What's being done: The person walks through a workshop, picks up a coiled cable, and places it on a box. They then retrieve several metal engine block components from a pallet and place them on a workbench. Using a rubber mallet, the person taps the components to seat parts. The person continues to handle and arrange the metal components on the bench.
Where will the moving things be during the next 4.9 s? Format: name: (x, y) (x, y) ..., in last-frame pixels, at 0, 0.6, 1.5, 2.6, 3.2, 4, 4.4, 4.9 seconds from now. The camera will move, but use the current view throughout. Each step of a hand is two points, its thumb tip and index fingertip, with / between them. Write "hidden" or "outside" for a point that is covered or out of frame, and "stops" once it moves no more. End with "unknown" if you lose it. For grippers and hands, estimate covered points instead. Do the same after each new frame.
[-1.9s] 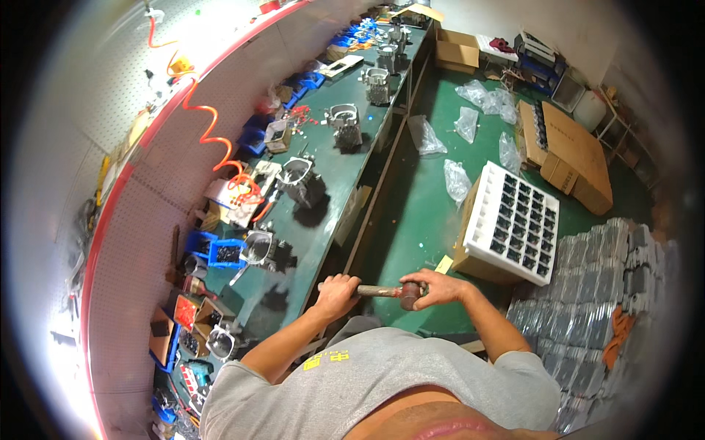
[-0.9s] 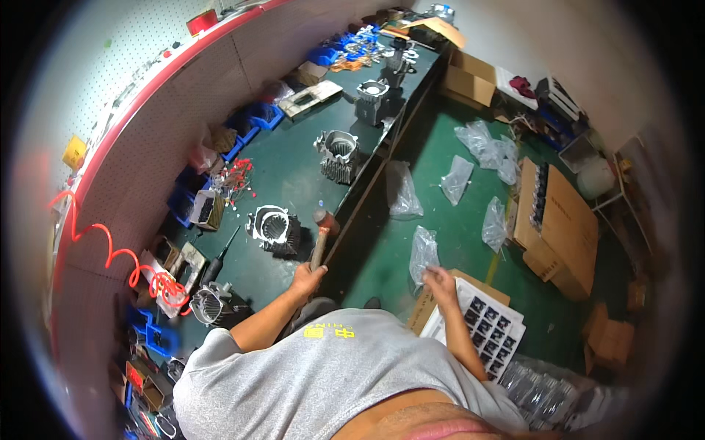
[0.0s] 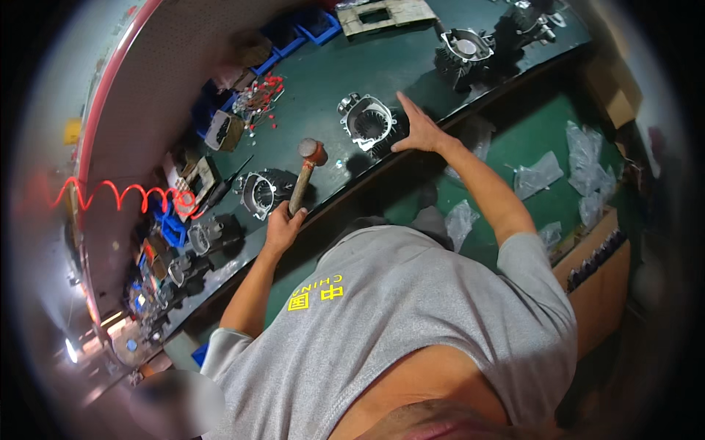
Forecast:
wooden-handled mallet: (305, 173) (309, 142) (309, 154) (342, 174) (337, 171) (347, 156) (307, 134) (296, 134)
finned metal engine housing: (370, 124) (354, 129) (349, 132) (376, 127) (364, 108) (356, 128) stops
left hand: (304, 209)/(295, 214) (319, 173)/(300, 166) (308, 191)/(293, 179) (355, 203)/(355, 211) (350, 197)/(349, 202) (355, 180)/(348, 184) (321, 160)/(311, 162) (307, 156)/(295, 159)
right hand: (396, 145)/(401, 91) (368, 151)/(361, 104) (365, 153)/(363, 111) (389, 156)/(386, 100) (370, 126)/(359, 83) (370, 146)/(344, 114) stops

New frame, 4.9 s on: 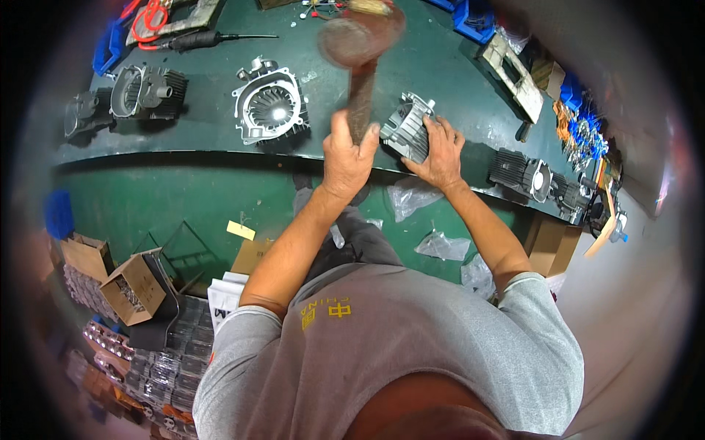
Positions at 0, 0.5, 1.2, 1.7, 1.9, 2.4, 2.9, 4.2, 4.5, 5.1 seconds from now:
wooden-handled mallet: (361, 71) (369, 126) (385, 44) (380, 21) stops
finned metal engine housing: (410, 129) (408, 129) (415, 130) (445, 132) (448, 130) (449, 130) (444, 126) (444, 126) (444, 126) hidden
left hand: (375, 125)/(358, 110) (358, 165)/(346, 154) (372, 84)/(362, 61) (380, 118)/(377, 122) (399, 120)/(398, 118) (401, 116)/(392, 110) (282, 235)/(278, 237) (168, 274)/(171, 274) (145, 264)/(147, 262) (79, 238)/(81, 237)
right hand: (408, 162)/(428, 119) (409, 162)/(429, 120) (410, 162)/(430, 120) (429, 163)/(460, 121) (439, 164)/(472, 119) (434, 159)/(458, 117) (428, 190)/(433, 195) (107, 185)/(109, 177) (89, 175)/(92, 168) unknown

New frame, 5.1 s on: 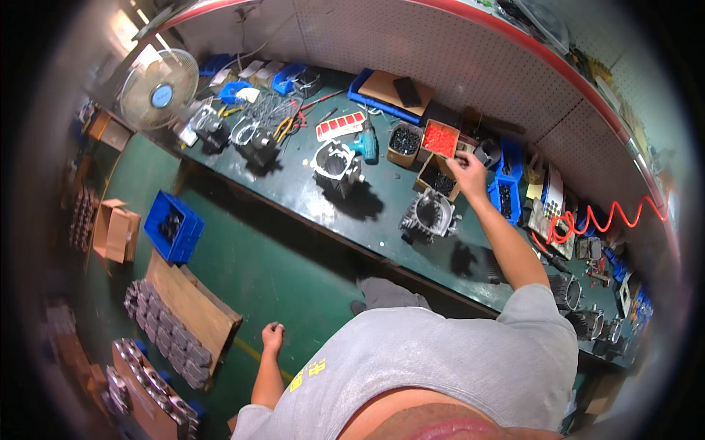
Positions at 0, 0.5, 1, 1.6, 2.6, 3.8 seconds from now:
left hand: (281, 325)/(280, 324) (271, 331)/(271, 333) (271, 305)/(272, 308) (275, 294)/(275, 296) (278, 287)/(279, 288) (263, 262)/(264, 261)
right hand: (450, 160)/(457, 154) (398, 106)/(415, 94) (400, 96)/(413, 79) (400, 104)/(414, 85) (402, 114)/(418, 96) (396, 101)/(410, 90)

